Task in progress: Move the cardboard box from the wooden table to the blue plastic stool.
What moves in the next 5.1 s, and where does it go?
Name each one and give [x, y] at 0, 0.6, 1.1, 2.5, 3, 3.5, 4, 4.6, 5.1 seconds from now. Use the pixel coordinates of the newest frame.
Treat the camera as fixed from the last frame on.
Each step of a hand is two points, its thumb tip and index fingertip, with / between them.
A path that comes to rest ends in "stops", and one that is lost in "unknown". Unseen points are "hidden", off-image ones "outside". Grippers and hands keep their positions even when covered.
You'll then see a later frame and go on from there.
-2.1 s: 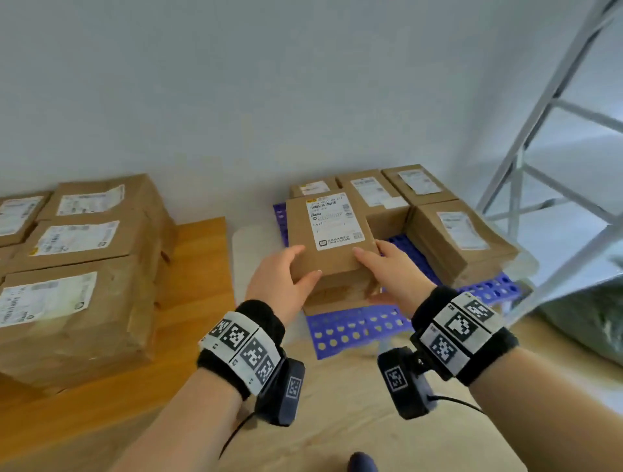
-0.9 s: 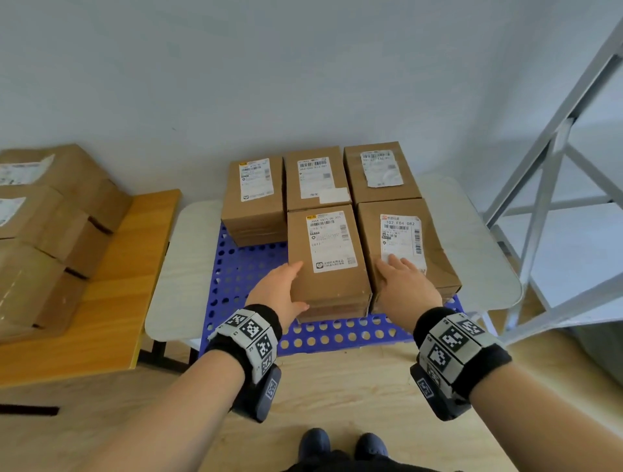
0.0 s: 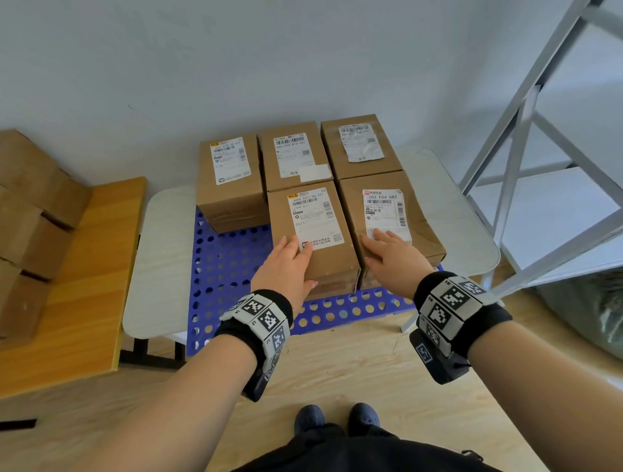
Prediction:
cardboard box with torn blue-marked label: hidden hidden outside outside outside outside outside [58, 237] [210, 264]
left hand: [315, 273]/[308, 234] [320, 275]/[309, 236] [216, 254]/[198, 223] outside outside outside outside outside [151, 290]/[158, 297]
right hand: [366, 253]/[360, 233] [366, 253]/[360, 236] [264, 233]/[249, 229] outside outside outside outside outside/[17, 257] [196, 279]/[215, 274]

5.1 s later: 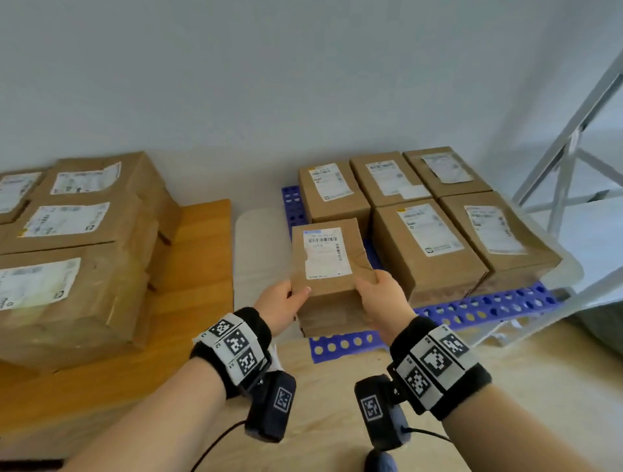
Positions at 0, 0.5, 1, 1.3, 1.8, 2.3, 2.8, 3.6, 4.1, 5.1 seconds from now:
cardboard box with torn blue-marked label: [331, 271] [344, 265] [355, 261] [356, 260] [347, 259] [342, 259] [343, 259] stops
left hand: [309, 286]/[306, 295] [347, 303]/[329, 257] [353, 297]/[346, 262] [360, 294]/[344, 263] [382, 277]/[336, 258] [389, 278]/[337, 269] [385, 277]/[336, 268] [399, 272]/[363, 274] [339, 264]/[309, 246] outside
right hand: [355, 275]/[358, 274] [412, 267]/[407, 257] [413, 263]/[408, 243] [412, 264]/[408, 245] [488, 252]/[504, 228] [497, 260]/[500, 237] [495, 261]/[499, 239] [495, 253]/[498, 232] [407, 236]/[396, 212] [51, 283]/[101, 243]

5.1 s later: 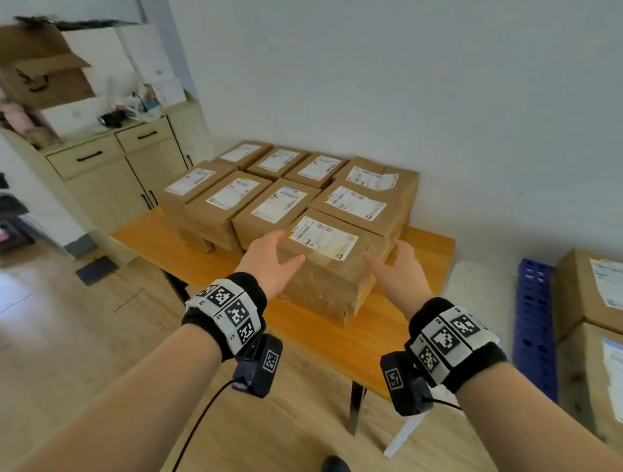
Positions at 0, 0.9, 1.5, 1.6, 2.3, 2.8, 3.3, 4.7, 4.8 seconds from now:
taped cardboard box with yellowed label: [331, 256] [350, 269] outside outside outside outside outside outside outside
left hand: [303, 255]/[284, 228] [305, 249]/[295, 221] [594, 326]/[579, 273] outside outside outside outside outside outside
right hand: [364, 251]/[394, 238] [358, 275]/[408, 265] outside outside outside outside outside outside outside

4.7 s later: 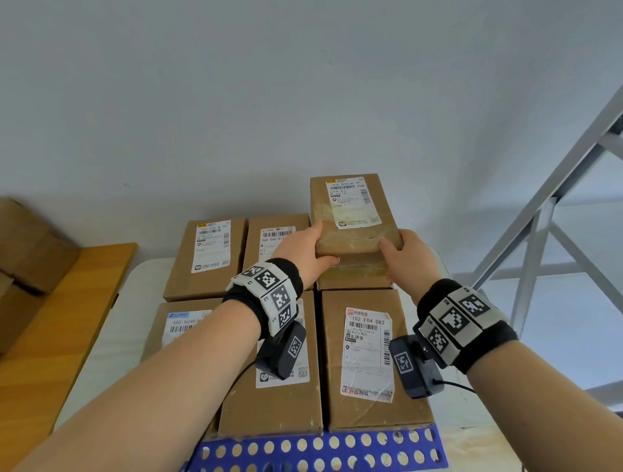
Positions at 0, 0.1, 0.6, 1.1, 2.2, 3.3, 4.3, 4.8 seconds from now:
cardboard box with yellow-marked label: outside outside outside outside outside outside [202, 361] [250, 321]
left hand: [340, 256]/[323, 221] [340, 254]/[322, 220] [342, 256]/[327, 224] [254, 268]/[243, 238] outside outside [157, 357]/[173, 289] [222, 308]/[207, 256]
right hand: [383, 236]/[385, 234] [383, 235]/[384, 234] [384, 237]/[387, 230] [293, 245]/[290, 227] outside outside [206, 398]/[238, 400] [270, 320]/[321, 300]

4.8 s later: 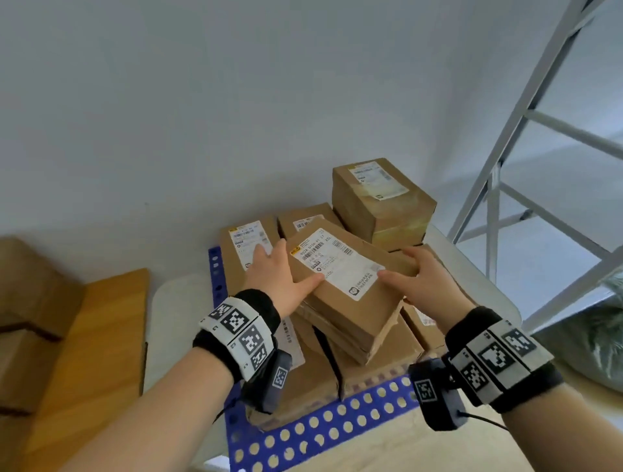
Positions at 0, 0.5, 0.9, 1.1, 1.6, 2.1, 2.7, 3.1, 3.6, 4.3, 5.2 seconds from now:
cardboard box with yellow-marked label: [343, 282] [338, 262] [324, 227] [324, 215] [324, 211] [321, 212] stops
left hand: [323, 273]/[283, 239] [374, 306]/[322, 254] [323, 252]/[297, 212] [323, 238]/[303, 203] [347, 227]/[321, 194] [344, 229]/[327, 206] [347, 232]/[325, 207] [349, 230]/[325, 208] [352, 209]/[325, 189] [177, 351]/[166, 323] outside
right hand: [375, 267]/[398, 249] [386, 270]/[377, 259] [390, 208]/[383, 188] [384, 201]/[382, 186] [389, 195]/[387, 185] [383, 198]/[384, 189] [384, 198]/[383, 189] [384, 198]/[382, 190] [388, 190]/[387, 176] [240, 290]/[222, 280] outside

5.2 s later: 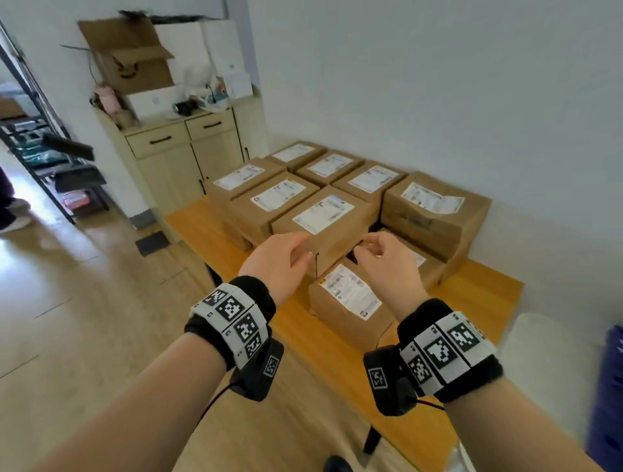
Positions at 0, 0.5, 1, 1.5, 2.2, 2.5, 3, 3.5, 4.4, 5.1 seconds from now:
cardboard box with blue-marked label: [326, 224] [324, 216] [329, 208] [448, 248] outside hidden hidden hidden hidden hidden
left hand: [311, 250]/[312, 226] [302, 213]/[296, 199] [309, 197]/[316, 181] [408, 240]/[424, 205] outside unknown
right hand: [359, 245]/[364, 231] [317, 227]/[339, 228] [319, 216]/[345, 220] [431, 266]/[482, 264] unknown

